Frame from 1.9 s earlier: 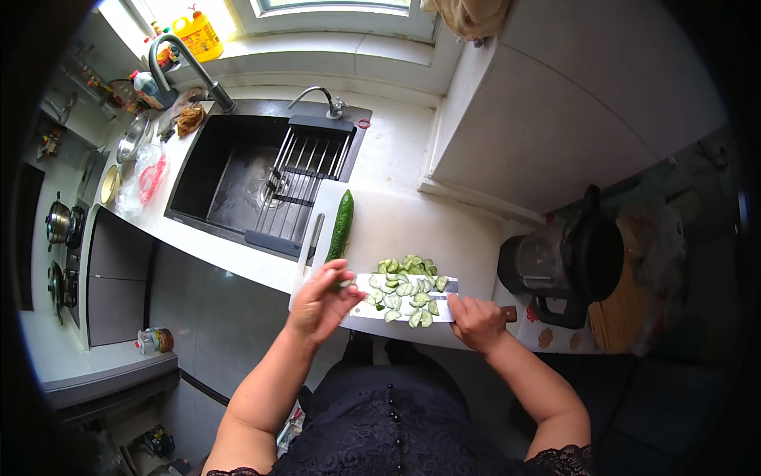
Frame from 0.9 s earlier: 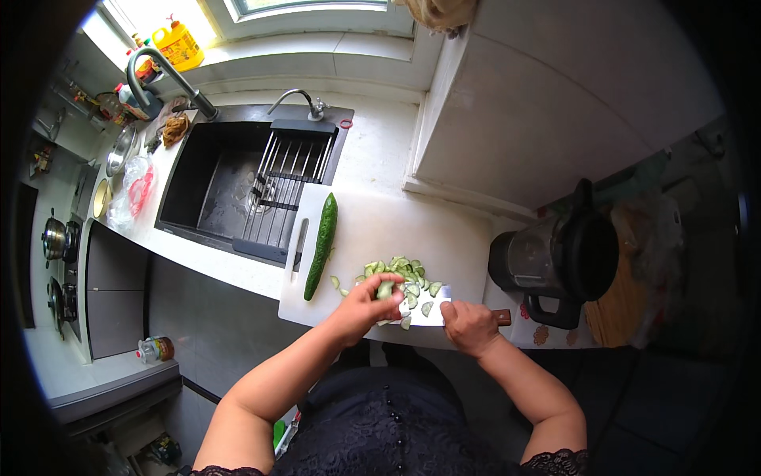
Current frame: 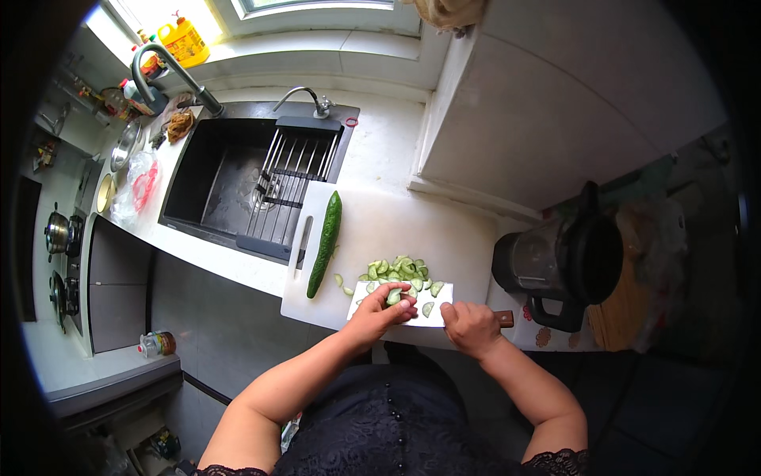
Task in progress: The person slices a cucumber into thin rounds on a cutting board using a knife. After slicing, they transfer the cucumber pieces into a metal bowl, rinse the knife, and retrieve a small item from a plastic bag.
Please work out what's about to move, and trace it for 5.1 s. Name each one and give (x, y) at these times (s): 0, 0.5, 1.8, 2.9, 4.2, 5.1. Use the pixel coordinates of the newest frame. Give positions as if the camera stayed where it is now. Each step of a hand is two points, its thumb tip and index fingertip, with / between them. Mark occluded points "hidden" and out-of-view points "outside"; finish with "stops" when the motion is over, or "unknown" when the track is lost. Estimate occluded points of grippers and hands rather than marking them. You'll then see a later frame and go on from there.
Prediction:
cleaver with wooden handle: (424, 305) (424, 309) (437, 314) (480, 303) hidden hidden
cucumber end piece: (394, 296) (403, 271) (382, 249) (361, 273) (254, 421) (146, 387)
left hand: (407, 301)/(409, 287) (414, 273)/(417, 262) (392, 250)/(395, 242) (374, 277)/(372, 264) (255, 416)/(256, 407) (151, 388)/(149, 386)
right hand: (448, 314)/(450, 310) (448, 315)/(451, 316) (476, 323)/(479, 326) (486, 341)/(496, 334) (257, 417)/(242, 417) (141, 390)/(143, 386)

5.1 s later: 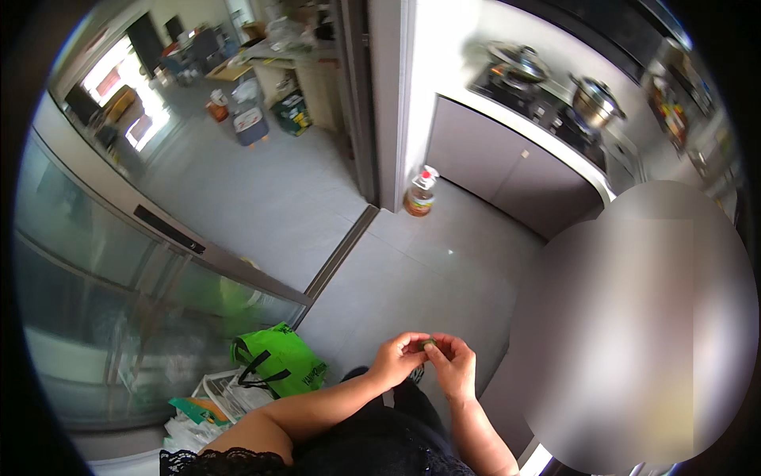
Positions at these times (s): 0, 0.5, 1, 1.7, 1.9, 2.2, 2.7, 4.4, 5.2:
cucumber end piece: (427, 344) (303, 197) (253, 203) hidden hidden hidden hidden hidden hidden
grey dish rack drawer: hidden hidden hidden hidden hidden hidden (594, 265) (572, 236) (591, 254)
left hand: (423, 354)/(424, 339) (299, 202)/(302, 199) (250, 206)/(249, 207) (241, 258)/(244, 260) (267, 189)/(268, 189) (354, 154)/(360, 155) (516, 269)/(516, 275) (557, 231)/(541, 260) (588, 255)/(596, 287)
right hand: (427, 345)/(430, 338) (305, 195)/(303, 193) (255, 194)/(250, 193) (265, 183)/(262, 186) (269, 163)/(267, 166) (358, 152)/(359, 154) (506, 319)/(506, 318) (568, 273)/(566, 274) (550, 301)/(549, 301)

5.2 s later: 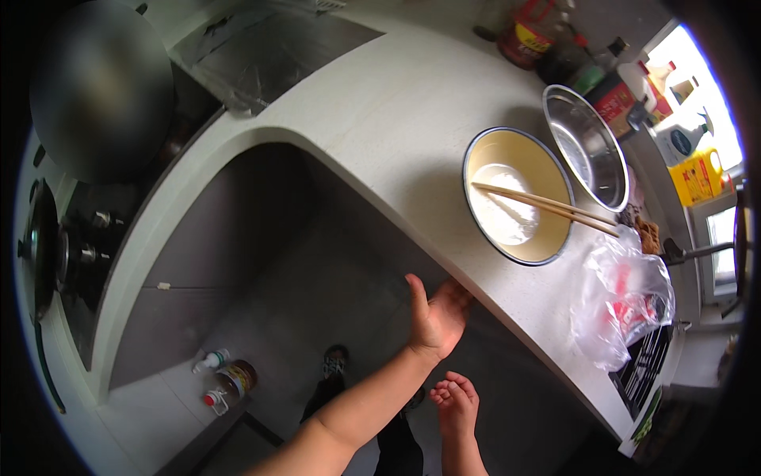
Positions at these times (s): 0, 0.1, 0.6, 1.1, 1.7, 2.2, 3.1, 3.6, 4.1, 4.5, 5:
small stainless steel bowl: hidden hidden hidden hidden (430, 313) (427, 321) (411, 371) (421, 392) (411, 372) (423, 360) (443, 390)
grey dish rack drawer: (398, 259) (392, 242) (411, 239) (411, 239) (411, 239) (411, 239) hidden hidden hidden hidden hidden
grey cookware drawer: hidden hidden (400, 261) (373, 307) (368, 320) (368, 320) (359, 318) (360, 312) (383, 287) (400, 280) hidden
left hand: (401, 276)/(471, 269) (395, 268)/(447, 266) (366, 229)/(382, 232) (322, 289)/(339, 291) (342, 312)/(318, 301) (394, 319)/(391, 314) (344, 322)/(333, 319) (331, 309)/(334, 312) (357, 271)/(375, 266) (369, 242)/(391, 242) (369, 277)/(389, 278)
right hand: (451, 380)/(448, 372) (455, 364)/(451, 355) (451, 303)/(451, 293) (410, 346)/(410, 343) (440, 339)/(430, 350) (446, 339)/(447, 347) (429, 399)/(438, 394) (432, 422)/(441, 417) (413, 403)/(423, 402) (424, 393)/(434, 393) (449, 423)/(458, 419)

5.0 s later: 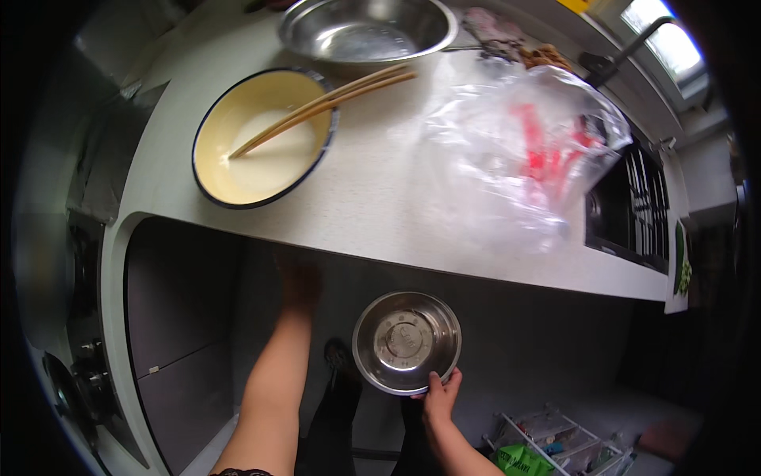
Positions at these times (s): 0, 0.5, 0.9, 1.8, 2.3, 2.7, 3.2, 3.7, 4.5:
small stainless steel bowl: (407, 343) (597, 352) (656, 221) (597, 167) (602, 168) (595, 181) (596, 191) (617, 212) (613, 202)
left hand: (291, 271)/(307, 262) (562, 357)/(557, 328) (629, 190)/(622, 183) (593, 195)/(587, 203) (603, 190)/(592, 189) (593, 208)/(585, 208) (592, 215)/(579, 207) (608, 227)/(604, 226) (597, 207)/(591, 211)
right hand: (433, 373)/(445, 364) (613, 378)/(613, 360) (678, 264)/(671, 257) (632, 189)/(634, 177) (601, 218)/(595, 195) (604, 228)/(599, 217) (604, 243)/(601, 237) (604, 208)/(598, 196) (636, 214)/(627, 218)

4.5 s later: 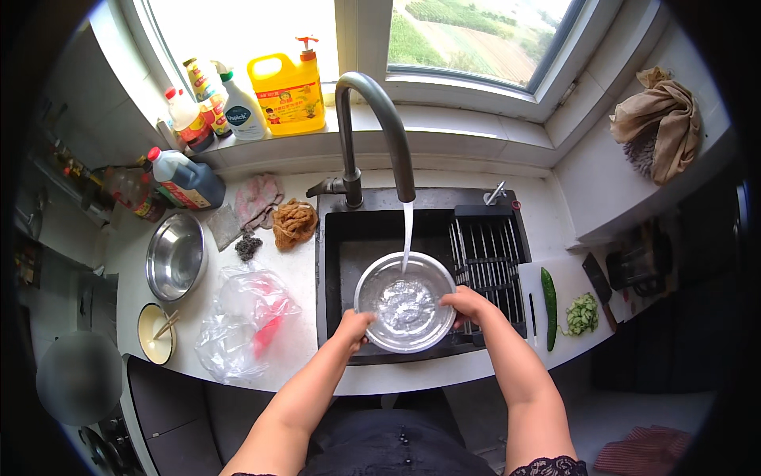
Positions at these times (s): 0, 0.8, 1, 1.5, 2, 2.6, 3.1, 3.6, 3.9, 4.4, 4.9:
whole green cucumber: (551, 308) (551, 308) (551, 308) (551, 308) (551, 308) (551, 308) (551, 308) (551, 308) (551, 308) (542, 297) (569, 268)
small stainless steel bowl: (405, 301) (436, 274) (420, 284) (452, 289) (464, 308) (496, 330) (500, 319) (497, 307) (515, 309) (537, 333) (548, 320)
left hand: (377, 315)/(377, 317) (342, 218)/(317, 193) (372, 290)/(362, 249) (387, 271)/(392, 241) (403, 302)/(407, 290) (429, 325)/(428, 308) (423, 312)/(419, 289) (425, 299)/(422, 278) (449, 305)/(443, 286) (518, 369)/(514, 363) (529, 354)/(527, 351)
right hand: (440, 303)/(440, 304) (461, 303)/(472, 279) (459, 295)/(469, 278) (498, 293)/(515, 274) (499, 309)/(503, 289) (525, 317)/(528, 299) (524, 303)/(539, 277) (522, 297)/(523, 279) (532, 304)/(545, 272) (540, 306)/(539, 290) (570, 274)/(572, 256)

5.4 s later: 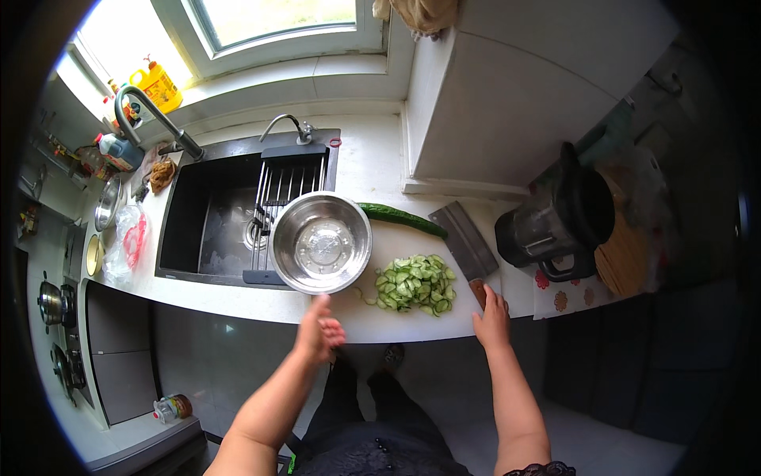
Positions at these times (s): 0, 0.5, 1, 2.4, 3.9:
cleaver with wooden handle: (467, 248) (480, 312) (445, 330) (363, 310) (462, 291)
pile of cucumber slices: (415, 284) (415, 284) (426, 282) (336, 236) (319, 239)
left hand: (331, 299)/(335, 308) (423, 318)/(395, 266) (438, 323)/(425, 272) (342, 221)/(331, 219) (409, 304)/(380, 262)
right hand: (477, 312)/(488, 284) (486, 357)/(485, 353) (451, 369)/(445, 371) (409, 357)/(405, 355) (470, 333)/(466, 336)

